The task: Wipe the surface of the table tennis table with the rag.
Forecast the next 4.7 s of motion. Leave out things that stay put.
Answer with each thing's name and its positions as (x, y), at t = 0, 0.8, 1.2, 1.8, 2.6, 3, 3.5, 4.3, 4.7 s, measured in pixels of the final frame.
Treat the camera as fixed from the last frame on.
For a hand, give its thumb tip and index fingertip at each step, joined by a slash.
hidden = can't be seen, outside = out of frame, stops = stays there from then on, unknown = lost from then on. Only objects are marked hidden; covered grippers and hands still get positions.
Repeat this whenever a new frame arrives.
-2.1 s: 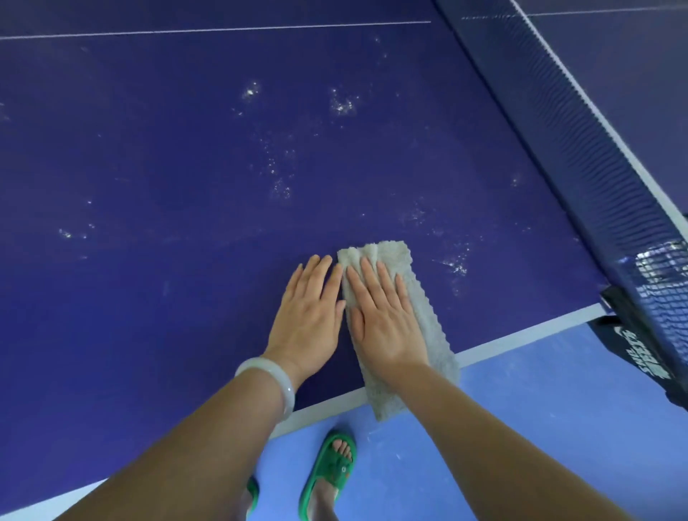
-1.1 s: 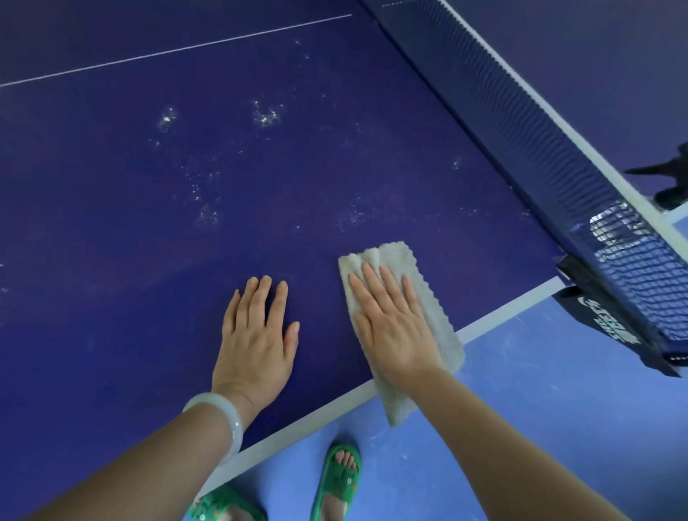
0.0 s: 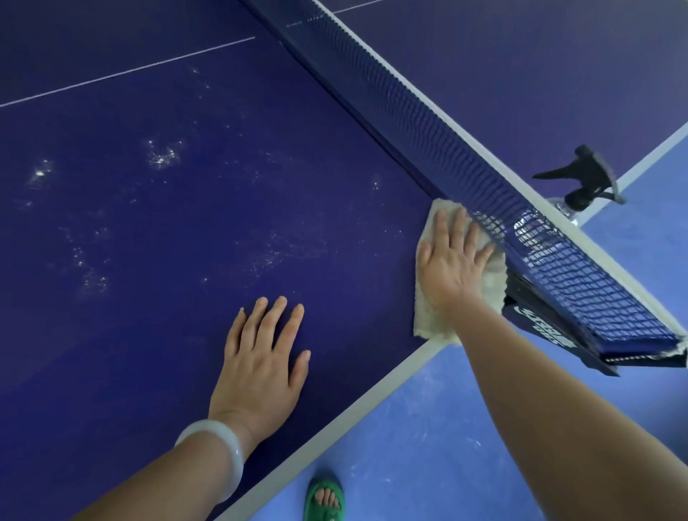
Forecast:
gray rag with scalloped edges: (458, 271) (411, 279) (445, 303) (447, 288) (450, 317) (465, 317) (421, 329) (428, 285) (437, 247)
left hand: (301, 351)/(292, 313) (300, 352)/(291, 314) (301, 350)/(292, 314) (302, 351)/(291, 313) (302, 350)/(290, 311) (302, 351)/(289, 313) (300, 351)/(288, 313) (395, 295)/(404, 270) (442, 251)/(437, 230)
right hand: (430, 242)/(446, 213) (371, 269)/(360, 237) (420, 278)/(439, 247) (424, 262)/(449, 233) (434, 290)/(471, 272) (444, 299)/(472, 276) (397, 299)/(420, 276) (436, 277)/(450, 247) (440, 311)/(459, 290)

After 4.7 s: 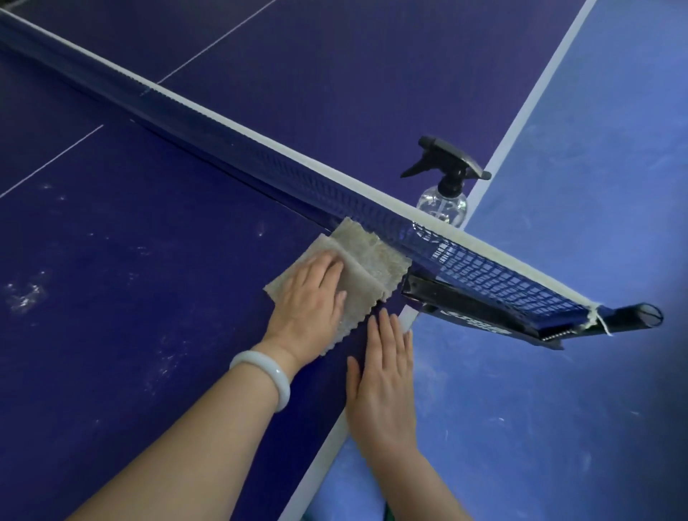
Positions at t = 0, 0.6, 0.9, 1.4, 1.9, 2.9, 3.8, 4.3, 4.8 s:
gray rag with scalloped edges: (338, 281) (345, 286) (341, 285) (344, 283) (330, 300) (380, 299) (334, 323) (337, 334) (365, 356)
left hand: (340, 287)/(334, 261) (370, 291)/(385, 259) (376, 291)/(395, 258) (386, 282)/(397, 242) (368, 297)/(380, 268) (421, 302)/(428, 284) (376, 326)/(394, 310) (297, 360)/(295, 324) (286, 376)/(277, 343)
right hand: (358, 353)/(375, 318) (325, 367)/(362, 336) (331, 369)/(365, 339) (344, 370)/(393, 349) (343, 370)/(393, 348) (344, 374)/(392, 347) (347, 372)/(394, 348) (360, 357)/(384, 312) (360, 332)/(397, 301)

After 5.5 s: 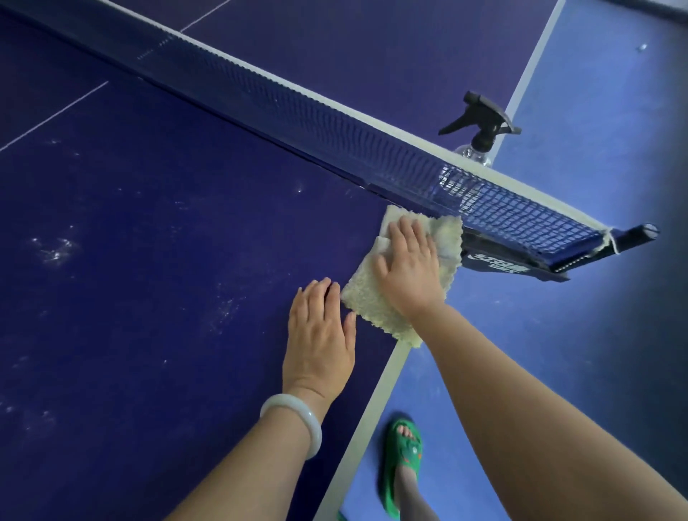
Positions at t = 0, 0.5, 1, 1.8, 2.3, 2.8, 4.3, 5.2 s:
gray rag with scalloped edges: (405, 273) (366, 241) (320, 224) (326, 236) (330, 283) (295, 284) (145, 334) (271, 189)
left hand: (347, 312)/(331, 290) (346, 313)/(331, 291) (262, 354)/(229, 344) (231, 386)/(193, 381) (230, 388)/(194, 381) (149, 481)/(101, 483) (124, 508)/(73, 514) (144, 302)/(107, 303)
right hand: (382, 252)/(395, 222) (333, 234)/(341, 199) (289, 227)/(279, 190) (291, 239)/(292, 198) (293, 296)/(299, 250) (253, 298)/(254, 249) (96, 348)/(111, 295) (241, 194)/(251, 161)

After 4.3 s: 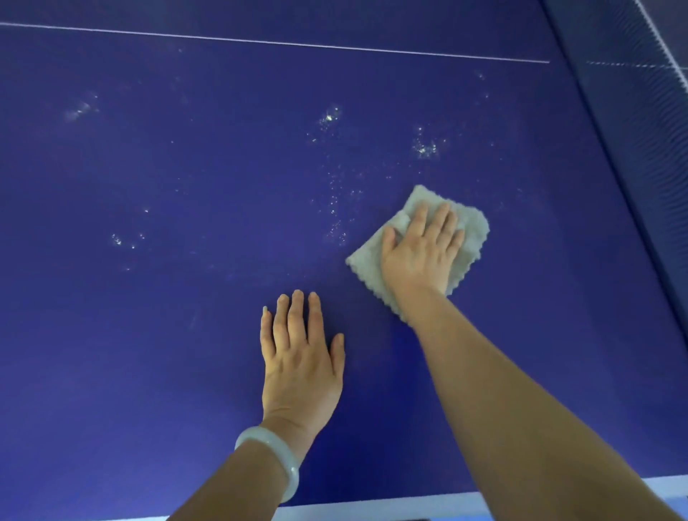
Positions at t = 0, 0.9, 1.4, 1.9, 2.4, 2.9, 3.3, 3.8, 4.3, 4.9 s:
gray rag with scalloped edges: (420, 251) (594, 251) (594, 205) (543, 168) (554, 165) (494, 107) (494, 100) (556, 170) (554, 215) (445, 161)
left hand: (332, 334)/(305, 301) (444, 234)/(418, 208) (443, 233)/(417, 210) (459, 215)/(428, 198) (464, 207)/(440, 187) (464, 207)/(442, 185) (462, 207)/(442, 184) (463, 206)/(439, 185) (460, 207)/(438, 184) (317, 260)/(276, 250)
right hand: (396, 230)/(431, 208) (568, 231)/(601, 214) (570, 186)/(591, 166) (516, 158)/(520, 125) (546, 135)/(543, 126) (470, 95)/(461, 77) (470, 81)/(476, 65) (535, 147)/(535, 131) (534, 186)/(548, 171) (421, 136)/(433, 117)

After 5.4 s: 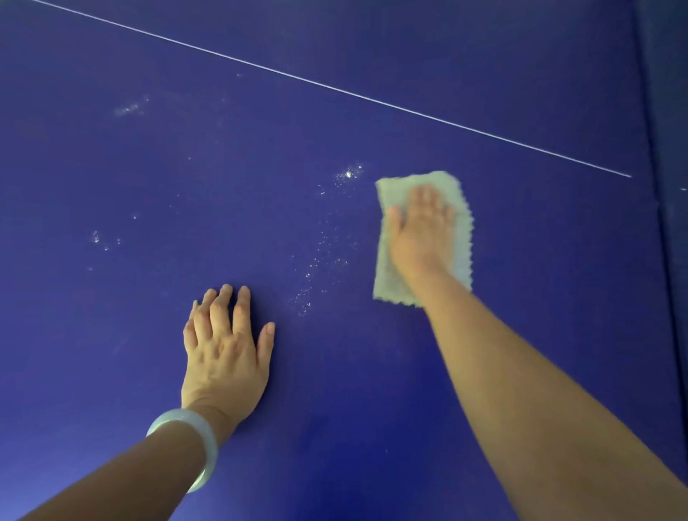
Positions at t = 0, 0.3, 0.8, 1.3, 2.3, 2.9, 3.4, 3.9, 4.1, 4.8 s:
gray rag with scalloped edges: (424, 238) (492, 298) (433, 241) (349, 235) (367, 317) (287, 352) (285, 454) (236, 386) (173, 324) (128, 291)
left hand: (264, 325)/(235, 298) (264, 324)/(235, 298) (265, 325)/(235, 299) (265, 323)/(236, 297) (252, 325)/(239, 294) (63, 337)/(60, 300) (63, 338)/(61, 301) (64, 336)/(64, 301) (61, 335)/(66, 302) outside
right hand: (402, 207)/(426, 189) (472, 262)/(500, 243) (418, 208)/(450, 194) (312, 245)/(296, 228) (337, 287)/(357, 254) (244, 347)/(275, 288) (269, 416)/(329, 390) (211, 353)/(264, 323) (146, 295)/(202, 269) (94, 268)/(154, 238)

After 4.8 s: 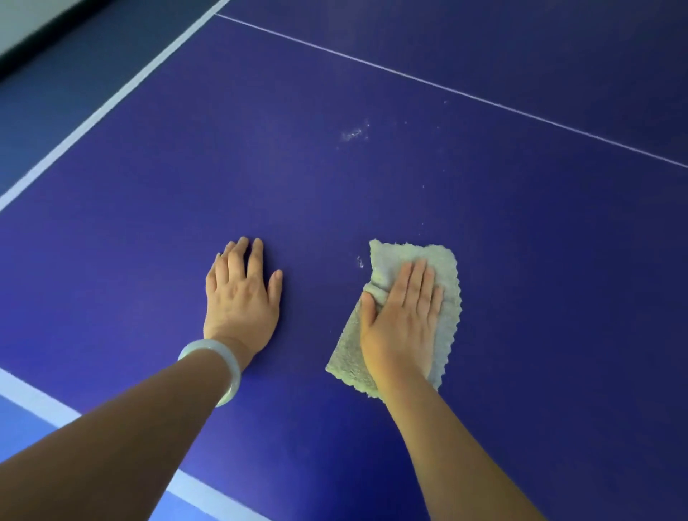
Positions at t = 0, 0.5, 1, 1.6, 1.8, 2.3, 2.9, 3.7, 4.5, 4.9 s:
gray rag with scalloped edges: (401, 318) (384, 282) (380, 269) (450, 237) (464, 201) (472, 143) (424, 135) (389, 182) (411, 318) (345, 382)
left hand: (273, 271)/(252, 244) (275, 272)/(253, 249) (274, 272)/(252, 249) (290, 170)/(276, 157) (295, 163)/(280, 142) (294, 160)/(278, 144) (293, 158)/(279, 143) (223, 235)/(216, 213) (226, 275)/(212, 241) (227, 274)/(212, 240)
right hand: (373, 294)/(416, 267) (352, 268)/(370, 231) (348, 255)/(370, 219) (426, 211)/(466, 193) (447, 172)/(487, 166) (455, 110)/(476, 109) (395, 120)/(404, 100) (359, 170)/(362, 142) (378, 300)/(378, 265) (308, 366)/(324, 319)

